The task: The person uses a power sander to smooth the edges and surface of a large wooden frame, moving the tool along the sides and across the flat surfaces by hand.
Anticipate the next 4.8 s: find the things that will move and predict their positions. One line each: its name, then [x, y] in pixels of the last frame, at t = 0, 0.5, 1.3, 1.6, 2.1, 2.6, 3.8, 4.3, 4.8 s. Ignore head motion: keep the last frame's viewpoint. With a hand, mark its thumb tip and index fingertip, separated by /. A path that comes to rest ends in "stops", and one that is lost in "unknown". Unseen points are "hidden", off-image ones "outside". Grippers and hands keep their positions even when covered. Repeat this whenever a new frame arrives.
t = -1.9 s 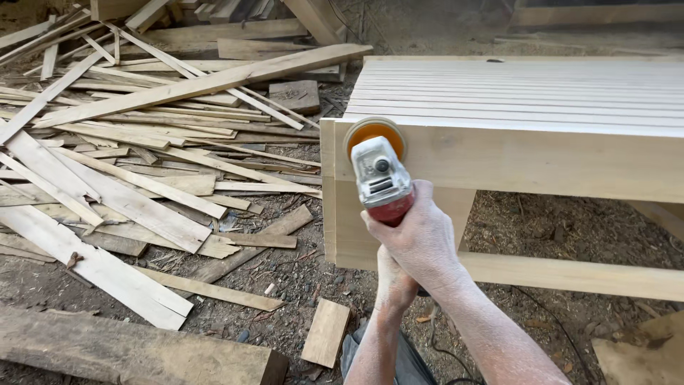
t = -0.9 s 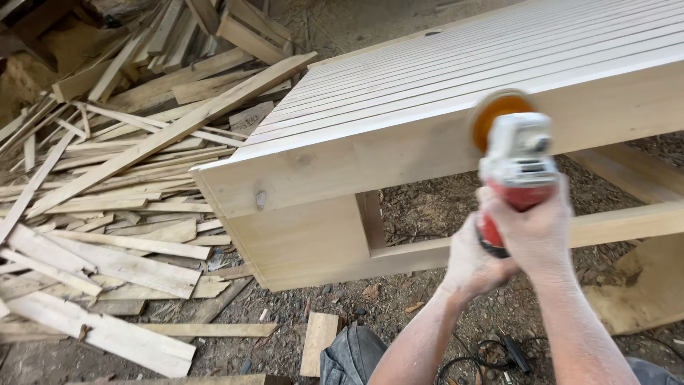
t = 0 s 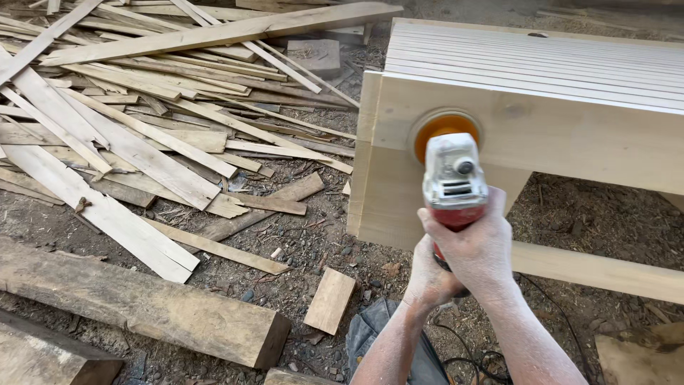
red and silver power sander with orange disc: [453, 187] [417, 193] [639, 242] outside outside [674, 254] outside outside [561, 209]
left hand: [487, 267]/[465, 226] [464, 256]/[449, 226] [679, 331]/[636, 270] outside outside [678, 346]/[623, 292] outside/[682, 294] outside [586, 300]/[549, 250]
right hand: [423, 215]/[470, 193] [395, 223]/[443, 195] [602, 261]/[656, 248] outside outside [633, 269]/outside [661, 275]/outside outside [528, 230]/[580, 218]

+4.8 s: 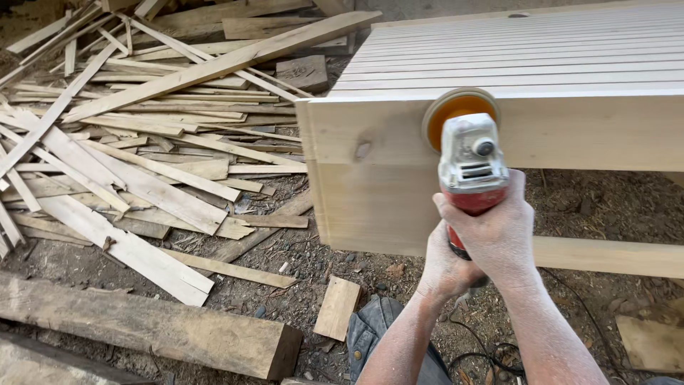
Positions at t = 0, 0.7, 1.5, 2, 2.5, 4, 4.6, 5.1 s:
red and silver power sander with orange disc: [471, 171] [364, 165] outside outside outside outside outside outside
left hand: [507, 255]/[479, 212] [421, 215]/[400, 190] outside/[680, 252] outside outside outside/[675, 286] outside/[662, 287] outside/[675, 278]
right hand: [439, 199]/[488, 176] [353, 192]/[390, 164] [675, 236]/outside outside outside outside outside outside

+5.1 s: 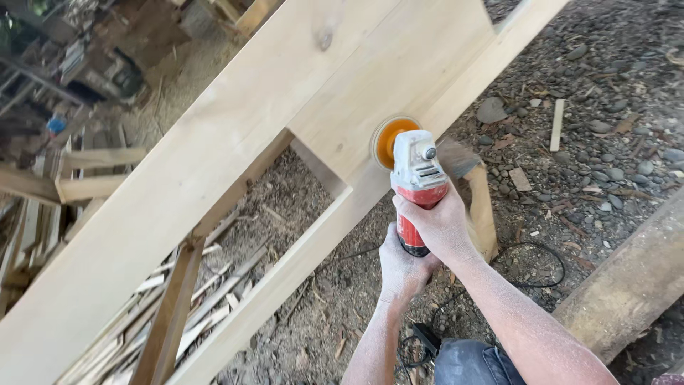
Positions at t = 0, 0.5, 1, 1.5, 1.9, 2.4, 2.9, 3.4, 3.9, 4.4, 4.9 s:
red and silver power sander with orange disc: [418, 173] [424, 160] [381, 192] [379, 216] [383, 195] [427, 121] [366, 153] [404, 76] [385, 97] [415, 68] [335, 115]
left hand: [445, 247]/[416, 225] [447, 237]/[417, 217] [424, 255]/[390, 227] [429, 266]/[394, 238] [427, 251]/[397, 226] [438, 210]/[405, 190] [415, 223]/[387, 204] [440, 164]/[405, 152] [432, 179]/[398, 162] [451, 164]/[414, 150] [397, 191]/[365, 169]
right hand: [398, 200]/[412, 177] [402, 186]/[414, 167] [366, 227]/[386, 200] [366, 249]/[386, 217] [370, 228]/[390, 202] [401, 144]/[410, 136] [349, 191]/[374, 165] [380, 108]/[391, 91] [365, 139]/[383, 112] [390, 94]/[396, 84] [323, 161]/[343, 125]

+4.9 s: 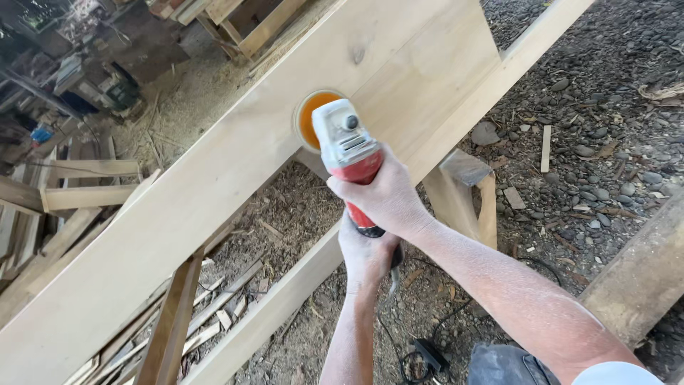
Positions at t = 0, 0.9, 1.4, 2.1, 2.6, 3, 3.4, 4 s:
red and silver power sander with orange disc: [348, 144] [453, 135] [439, 236] [328, 328] [367, 285] [324, 306] [268, 352] [298, 332]
left hand: [404, 219]/[373, 197] [478, 220]/[442, 204] [469, 303]/[436, 278] [383, 347]/[357, 322] [407, 338]/[378, 311] [366, 355]/[341, 324] [317, 384]/[301, 356] [350, 368]/[331, 342]
right hand: [336, 186]/[355, 154] [433, 162]/[439, 148] [421, 264]/[433, 239] [323, 364]/[338, 313] [348, 320]/[363, 286] [308, 346]/[324, 308] outside/[272, 348] [284, 374]/[303, 331]

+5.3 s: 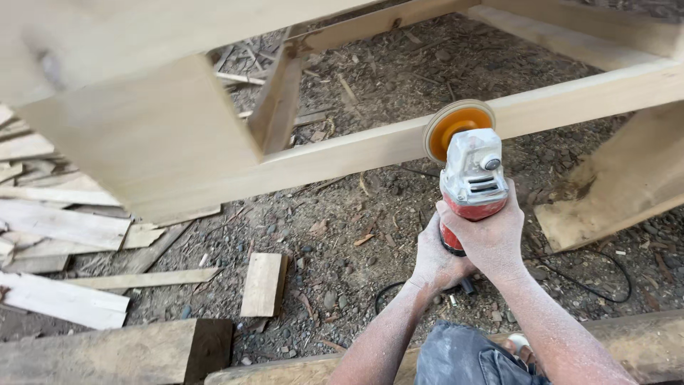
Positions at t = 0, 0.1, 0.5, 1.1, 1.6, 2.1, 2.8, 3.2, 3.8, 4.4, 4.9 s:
red and silver power sander with orange disc: [472, 180] [456, 183] [365, 201] [272, 213] [378, 188] [538, 170] [455, 171] [353, 188] [192, 209] [208, 215] [320, 197]
left hand: [493, 252]/[463, 209] [474, 254]/[449, 211] [397, 262]/[385, 225] [326, 243]/[313, 218] [419, 242]/[404, 211] [553, 247]/[519, 204] [478, 239]/[453, 204] [387, 238]/[373, 205] [252, 237]/[242, 218] [262, 245]/[258, 226] [353, 256]/[342, 222]
right hand: [442, 208]/[478, 182] [425, 210]/[461, 184] [337, 231]/[370, 202] [261, 248]/[288, 210] [355, 220]/[388, 187] [503, 198]/[541, 174] [426, 200]/[459, 177] [329, 219]/[360, 190] [180, 244]/[203, 207] [193, 253]/[215, 212] [297, 229]/[325, 198]

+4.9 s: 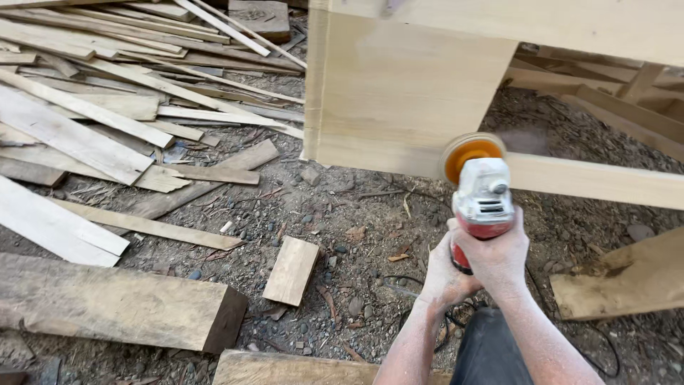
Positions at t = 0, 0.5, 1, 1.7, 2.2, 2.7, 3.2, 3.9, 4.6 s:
red and silver power sander with orange disc: [482, 202] [390, 167] [348, 142] [304, 118] [392, 108] [344, 76] [451, 93] [340, 90] [432, 113]
left hand: [500, 269]/[474, 232] [424, 236]/[406, 204] [387, 213]/[370, 183] [355, 190]/[342, 166] [414, 191]/[398, 160] [385, 166]/[373, 146] [460, 188]/[444, 156] [381, 171]/[372, 156] [451, 203]/[433, 171]
right hand: [454, 223]/[490, 205] [365, 193]/[403, 175] [322, 171]/[360, 150] [283, 153]/[324, 133] [358, 135]/[399, 120] [315, 110]/[361, 96] [415, 119]/[457, 109] [316, 123]/[359, 107] [403, 140]/[446, 133]

